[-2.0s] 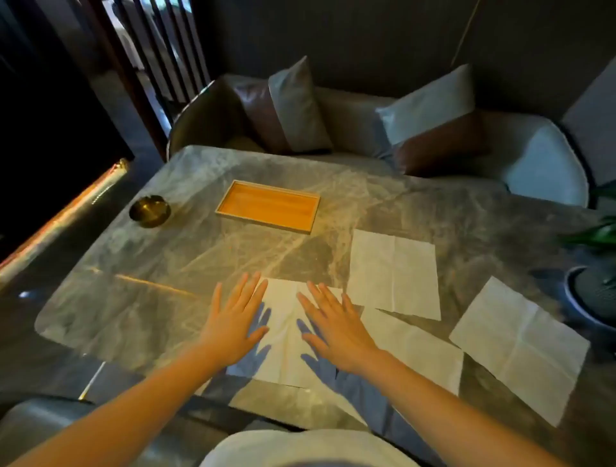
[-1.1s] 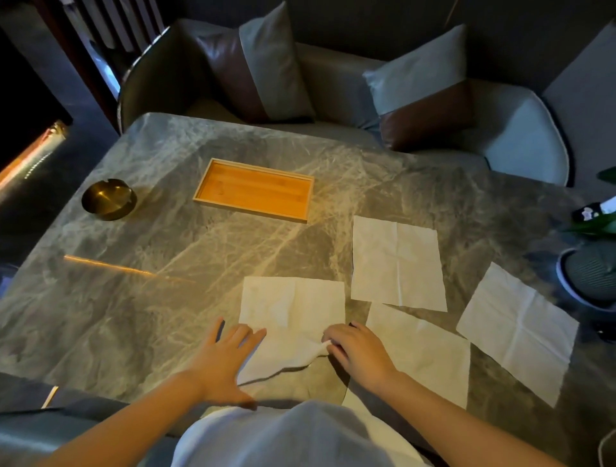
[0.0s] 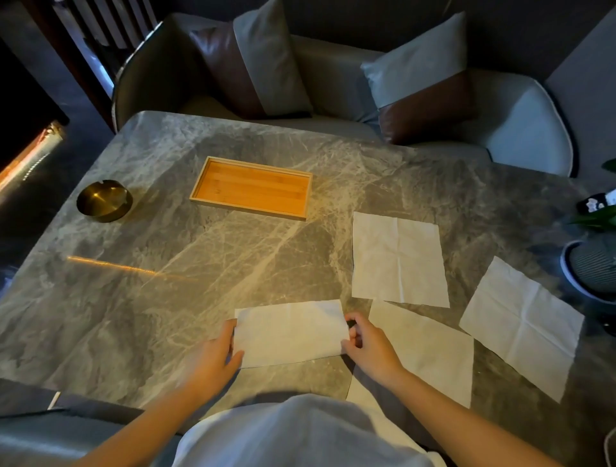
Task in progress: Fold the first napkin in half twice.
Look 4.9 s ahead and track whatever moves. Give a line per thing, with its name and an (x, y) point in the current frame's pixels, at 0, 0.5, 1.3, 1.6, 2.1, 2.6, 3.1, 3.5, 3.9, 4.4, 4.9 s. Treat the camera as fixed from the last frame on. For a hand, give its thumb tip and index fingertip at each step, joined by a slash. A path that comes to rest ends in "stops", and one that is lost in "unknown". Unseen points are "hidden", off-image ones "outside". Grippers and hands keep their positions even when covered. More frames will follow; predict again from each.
white paper napkin: (291, 333) (289, 334) (290, 309) (294, 325) (295, 332) (293, 324) (293, 327) (300, 335) stops
left hand: (242, 350)/(237, 324) (234, 352)/(234, 329) (276, 345)/(272, 321) (263, 367)/(270, 332) (261, 354)/(281, 331) (268, 358)/(283, 338) (268, 352)/(275, 350) (269, 345)/(270, 353) (267, 344)/(267, 356) (267, 343)/(270, 345) (293, 351)/(293, 315)
right hand: (341, 339)/(339, 321) (344, 337)/(342, 315) (298, 355)/(310, 329) (315, 365)/(309, 345) (314, 354)/(311, 349) (319, 341)/(321, 345) (316, 348)/(315, 344) (318, 353)/(321, 346) (316, 352)/(325, 348) (317, 355)/(324, 333) (300, 341)/(302, 306)

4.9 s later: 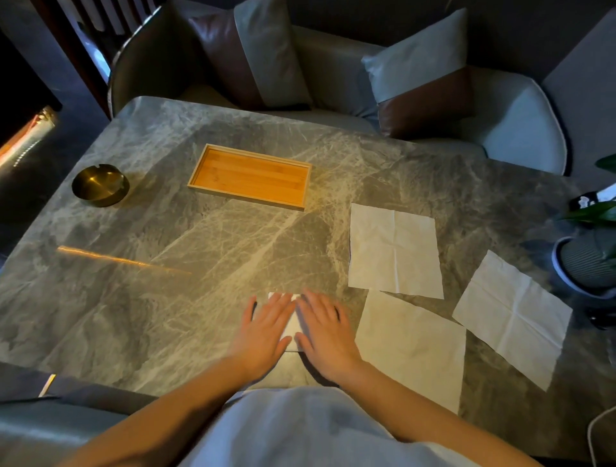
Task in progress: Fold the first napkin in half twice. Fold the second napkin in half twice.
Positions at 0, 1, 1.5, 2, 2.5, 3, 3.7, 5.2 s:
white paper napkin: (293, 325) (290, 324) (299, 325) (282, 315) (294, 325) stops
white paper napkin: (410, 350) (410, 350) (410, 350) (410, 350) (403, 359) (405, 363) (398, 353) (393, 344)
left hand: (290, 338)/(290, 303) (279, 343)/(270, 300) (293, 349)/(299, 307) (329, 360)/(338, 314) (370, 385)/(379, 340) (378, 418)/(370, 356) (356, 362)/(365, 353) (371, 352)/(373, 320)
right hand: (297, 328)/(299, 294) (305, 341)/(310, 299) (307, 340)/(317, 296) (348, 359)/(367, 322) (420, 403)/(433, 368) (450, 395)/(449, 397) (451, 380)/(444, 377) (421, 364)/(423, 325)

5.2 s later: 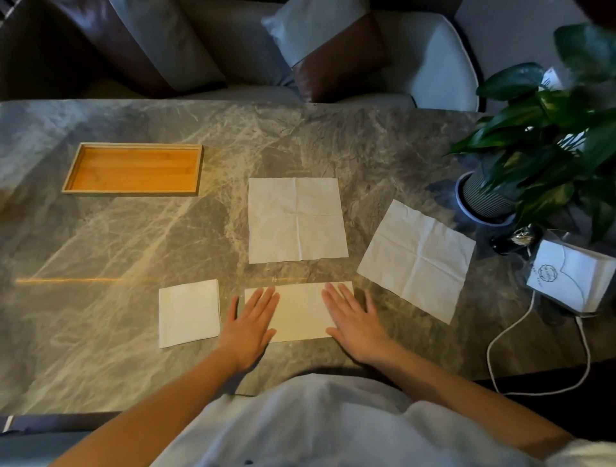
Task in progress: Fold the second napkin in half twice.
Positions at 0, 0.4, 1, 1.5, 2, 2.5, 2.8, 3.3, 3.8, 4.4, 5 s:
white paper napkin: (299, 311) (300, 311) (301, 309) (295, 316) (293, 314) (288, 305) (288, 306) (295, 312) (295, 315) stops
left hand: (273, 324)/(273, 292) (258, 327)/(259, 295) (262, 318)/(264, 288) (278, 330)/(277, 294) (267, 333)/(283, 304) (273, 335)/(280, 310) (267, 325)/(279, 326) (271, 329)/(272, 337) (269, 330)/(264, 340) (269, 338)/(267, 313) (275, 341)/(263, 307)
right hand: (328, 324)/(326, 286) (343, 326)/(343, 288) (332, 339)/(340, 294) (330, 349)/(325, 340) (322, 347)/(314, 336) (314, 330)/(310, 329) (311, 349)/(305, 324) (316, 329)/(316, 321) (317, 338)/(318, 321) stops

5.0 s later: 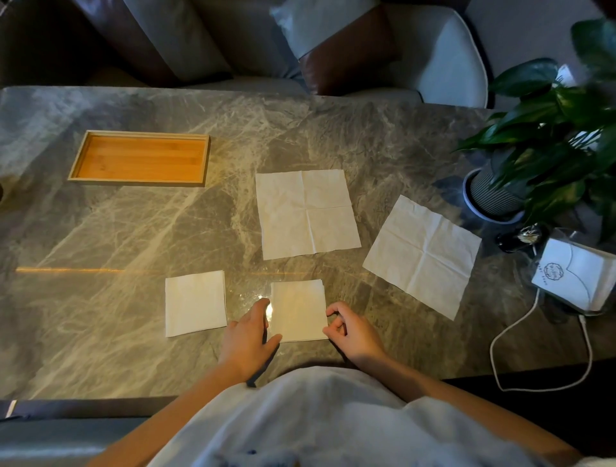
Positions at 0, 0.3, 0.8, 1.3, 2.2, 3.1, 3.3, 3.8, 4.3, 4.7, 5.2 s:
white paper napkin: (298, 311) (300, 311) (295, 313) (297, 313) (300, 312) (232, 310) (219, 299) (206, 303) stops
left hand: (280, 333)/(269, 299) (280, 330)/(273, 297) (293, 328)/(287, 290) (281, 338)/(275, 289) (283, 316)/(288, 312) (197, 315)/(210, 307) (181, 306)/(186, 306) (166, 308)/(168, 303) (172, 304)/(166, 296) (195, 322)/(190, 287) (177, 326)/(165, 287)
right hand: (322, 329)/(325, 318) (327, 313)/(326, 304) (302, 325)/(297, 286) (321, 337)/(311, 283) (316, 335)/(310, 282) (251, 303)/(245, 298) (238, 297)/(237, 290) (222, 297)/(224, 292) (225, 297)/(230, 289) (198, 318)/(196, 282) (221, 319)/(212, 275)

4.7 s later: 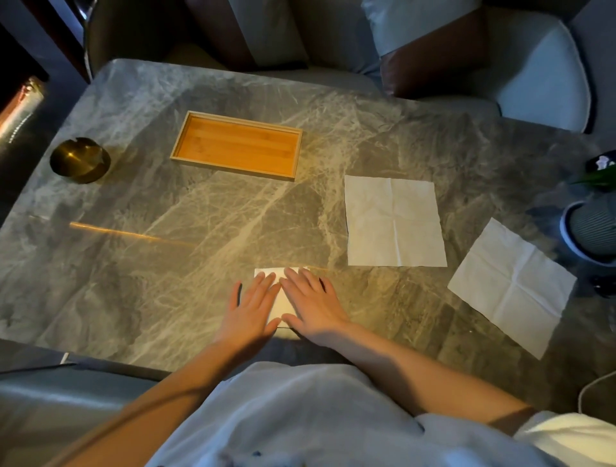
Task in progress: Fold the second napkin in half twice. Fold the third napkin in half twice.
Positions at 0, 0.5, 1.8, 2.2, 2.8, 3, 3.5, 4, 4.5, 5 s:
white paper napkin: (282, 299) (282, 298) (264, 294) stops
white paper napkin: (395, 221) (395, 221) (395, 221) (394, 219) (392, 251) (395, 266) (390, 278) (397, 298) (391, 302) (395, 302)
left hand: (279, 317)/(276, 281) (262, 317)/(254, 277) (391, 274)/(388, 235) (372, 268)/(364, 228) (357, 298)/(360, 248) (356, 303)/(361, 261) (350, 294)/(359, 289) (350, 293)/(350, 299) (345, 299)/(340, 300) (364, 302)/(357, 275)
right hand: (284, 314)/(283, 278) (303, 318)/(299, 272) (424, 280)/(429, 248) (424, 267)/(426, 243) (438, 278)/(434, 275) (441, 296)/(438, 287) (443, 316)/(441, 311) (450, 318)/(445, 310) (439, 323)/(444, 308) (433, 318)/(435, 297)

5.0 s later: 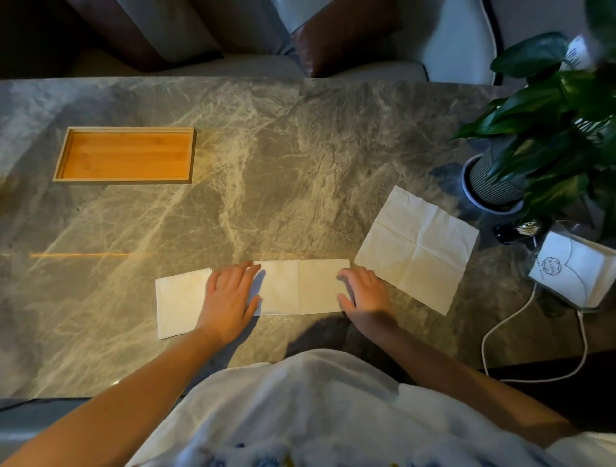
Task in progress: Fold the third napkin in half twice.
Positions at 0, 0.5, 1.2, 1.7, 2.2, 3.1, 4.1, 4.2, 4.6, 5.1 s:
white paper napkin: (299, 287) (298, 286) (298, 272) (312, 286) (303, 285) (304, 285) (301, 287) stops
left hand: (260, 293)/(255, 268) (271, 304)/(271, 270) (272, 317)/(279, 286) (279, 329)/(286, 293) (282, 344)/(288, 294) (273, 307)/(271, 312) (271, 299)/(271, 303) (271, 298)/(271, 303) (271, 297)/(271, 302) (272, 295)/(264, 290)
right hand: (337, 295)/(337, 275) (324, 308)/(320, 270) (333, 301)/(336, 274) (328, 330)/(321, 313) (325, 305)/(318, 304) (330, 304)/(333, 304) (325, 296)/(330, 297) (325, 295)/(329, 296) (323, 302)/(329, 293) (324, 298)/(332, 287)

